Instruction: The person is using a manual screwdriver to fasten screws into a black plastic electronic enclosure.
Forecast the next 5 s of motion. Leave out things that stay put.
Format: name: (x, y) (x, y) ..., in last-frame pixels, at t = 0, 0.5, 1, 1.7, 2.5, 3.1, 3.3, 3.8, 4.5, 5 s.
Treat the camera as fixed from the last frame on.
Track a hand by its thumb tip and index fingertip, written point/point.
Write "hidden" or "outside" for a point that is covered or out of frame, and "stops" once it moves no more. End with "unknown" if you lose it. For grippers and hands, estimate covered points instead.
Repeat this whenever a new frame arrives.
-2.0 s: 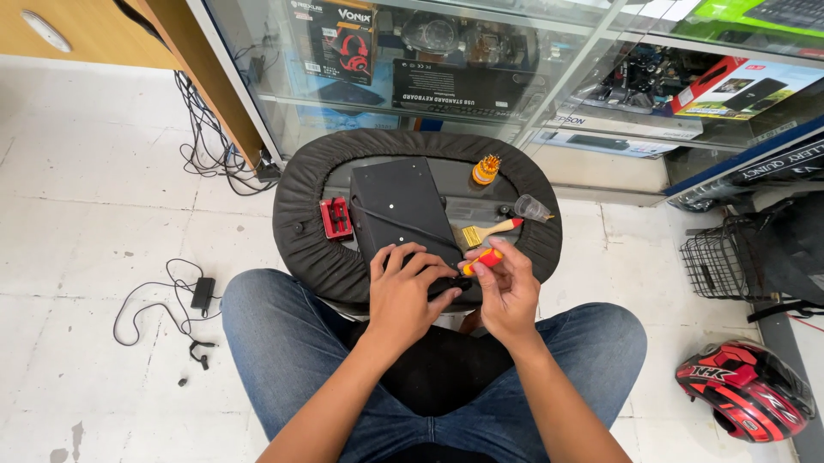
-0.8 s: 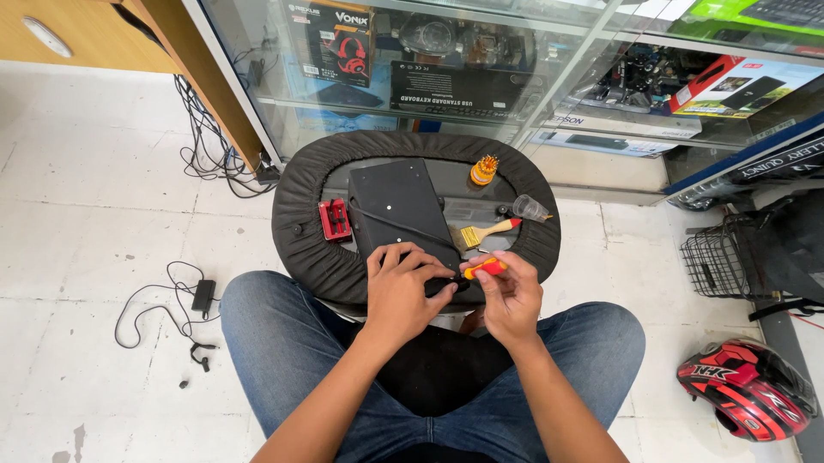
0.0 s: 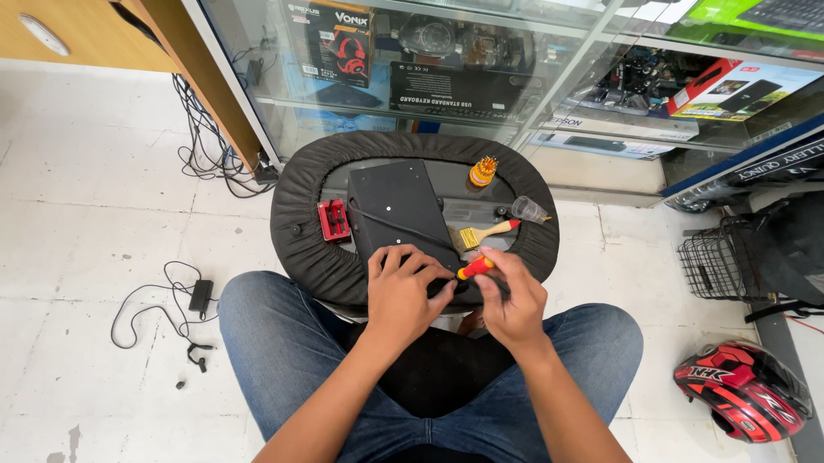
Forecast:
right hand: (479, 274)/(486, 248) (471, 265)/(476, 255) (476, 274)/(491, 269) (480, 273)/(473, 261) (472, 283)/(479, 271) (484, 284)/(479, 271) (480, 286)/(488, 278) (478, 277)/(488, 268) (481, 278)/(476, 264) (482, 279)/(473, 266)

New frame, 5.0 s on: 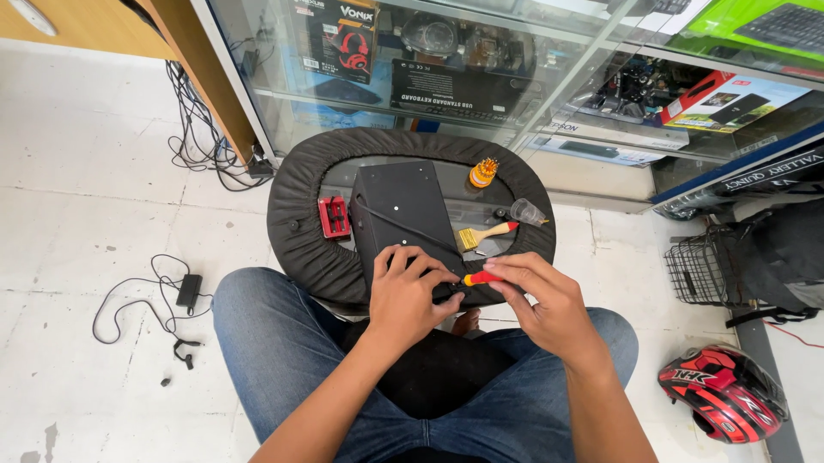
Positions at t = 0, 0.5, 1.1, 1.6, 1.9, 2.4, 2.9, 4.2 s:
black box-shaped electronic enclosure: (402, 228) (404, 228) (402, 228) (403, 228) (404, 229) (405, 228) (405, 229) (421, 233)
red and yellow screwdriver: (480, 278) (486, 279) (484, 279) (482, 279) (484, 280) (482, 279) (481, 279) (503, 235)
right hand: (490, 281)/(482, 268) (485, 282)/(497, 271) (483, 280)/(494, 272) (486, 279)/(491, 271) (481, 285)/(486, 270) (483, 282)/(492, 273) (478, 283)/(479, 266) (505, 223)/(490, 220)

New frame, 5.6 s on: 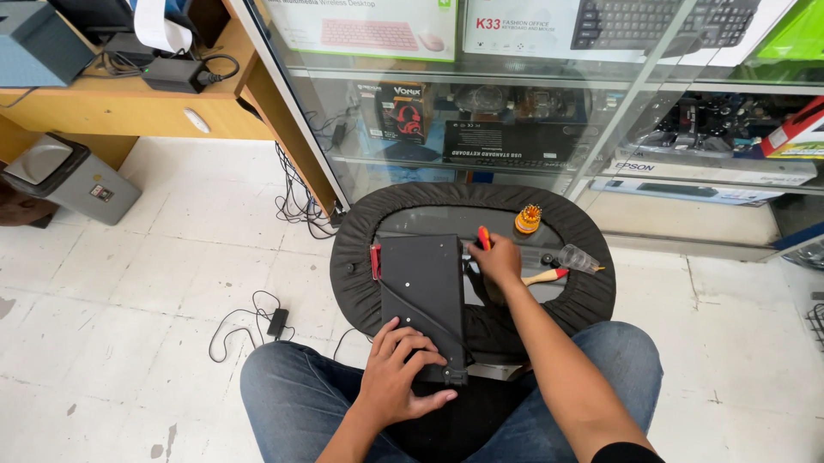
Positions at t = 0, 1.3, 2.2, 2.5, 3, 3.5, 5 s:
black box-shaped electronic enclosure: (422, 306) (443, 347) (434, 251) (432, 251) (422, 246) stops
red and yellow screwdriver: (484, 239) (510, 283) (500, 174) (497, 177) (499, 277) (479, 297) (482, 299)
left hand: (458, 390)/(441, 361) (432, 385)/(394, 316) (433, 307)/(380, 235) (427, 307)/(382, 233) (451, 316)/(449, 252) (446, 300)/(444, 268) (445, 297)/(435, 256)
right hand: (466, 244)/(481, 252) (497, 270)/(490, 282) (482, 163)/(486, 167) (475, 168)/(488, 167) (463, 286)/(481, 253) (458, 294)/(460, 272) (462, 295)/(461, 277)

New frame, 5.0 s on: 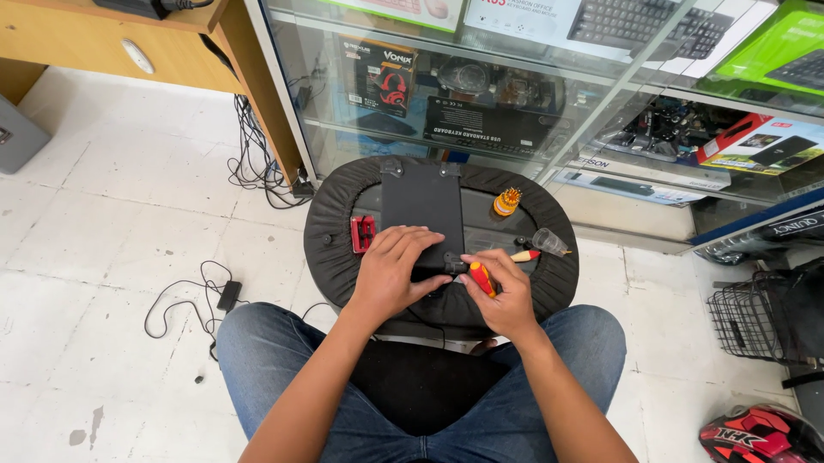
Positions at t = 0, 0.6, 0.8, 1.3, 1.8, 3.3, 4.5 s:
red and yellow screwdriver: (482, 279) (480, 276) (479, 277) (480, 277) (538, 238) (519, 197) (461, 246)
right hand: (461, 275)/(462, 257) (462, 273)/(460, 254) (461, 271)/(460, 253) (461, 272)/(461, 254) (518, 233)/(523, 228) (504, 202)/(505, 195) (453, 257)/(452, 242)

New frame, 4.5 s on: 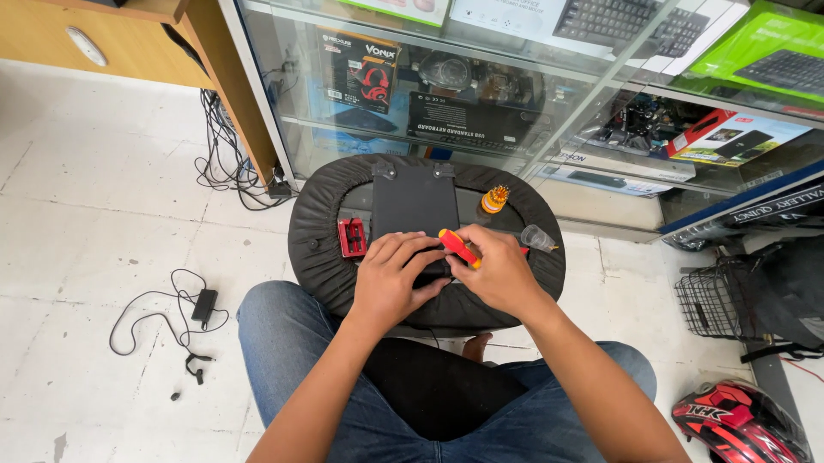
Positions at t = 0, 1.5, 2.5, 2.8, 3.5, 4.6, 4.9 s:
black box-shaped electronic enclosure: (415, 224) (418, 222) (419, 226) (420, 225) (428, 230) (442, 258) (439, 256)
red and yellow screwdriver: (460, 248) (457, 257) (455, 258) (476, 252) (486, 241) (506, 233) (495, 220)
left hand: (443, 275)/(443, 251) (445, 273)/(434, 261) (443, 273)/(433, 261) (444, 274)/(435, 260) (432, 233)/(406, 204) (448, 227)/(418, 208) (443, 226)/(413, 207)
right hand: (452, 260)/(450, 245) (448, 258)/(451, 242) (450, 262)/(453, 246) (456, 252)/(470, 241) (465, 239)/(471, 224) (484, 227)/(492, 206) (472, 217)/(474, 199)

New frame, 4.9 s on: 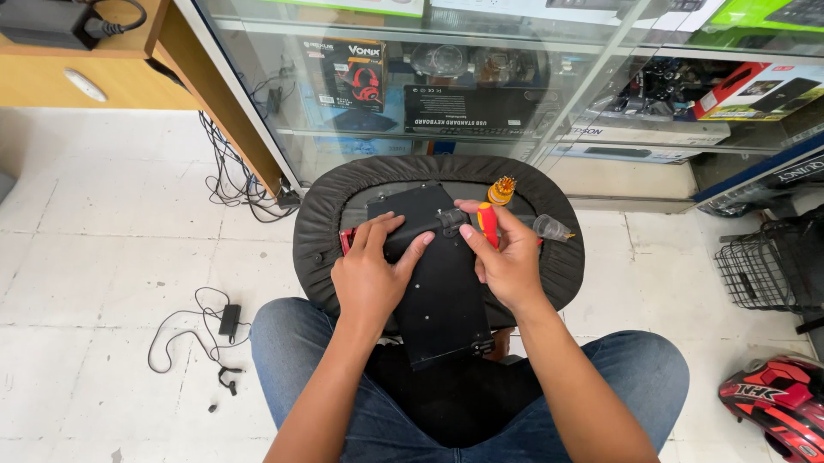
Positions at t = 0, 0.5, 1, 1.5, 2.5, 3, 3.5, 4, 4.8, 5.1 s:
black box-shaped electronic enclosure: (431, 270) (427, 271) (426, 271) (420, 268) (418, 269) (424, 271) (426, 271) (424, 271) (416, 267) (415, 266)
red and yellow screwdriver: (488, 225) (487, 228) (488, 227) (483, 225) (494, 228) (504, 239) (515, 243) (511, 249) (482, 248) (479, 246)
left hand: (432, 237)/(399, 220) (431, 240)/(398, 224) (425, 239)/(396, 223) (423, 241)/(395, 224) (420, 246)/(391, 228) (435, 257)/(405, 236) (442, 256)/(414, 240) (439, 256)/(417, 234) (415, 250)/(430, 224) (412, 250)/(428, 224)
right hand: (462, 225)/(464, 205) (462, 228)/(462, 213) (463, 227)/(456, 208) (459, 230)/(447, 209) (468, 231)/(459, 213) (479, 239)/(474, 221) (489, 244)/(481, 228) (487, 244)/(479, 229) (460, 241)/(450, 227) (457, 239)/(446, 226)

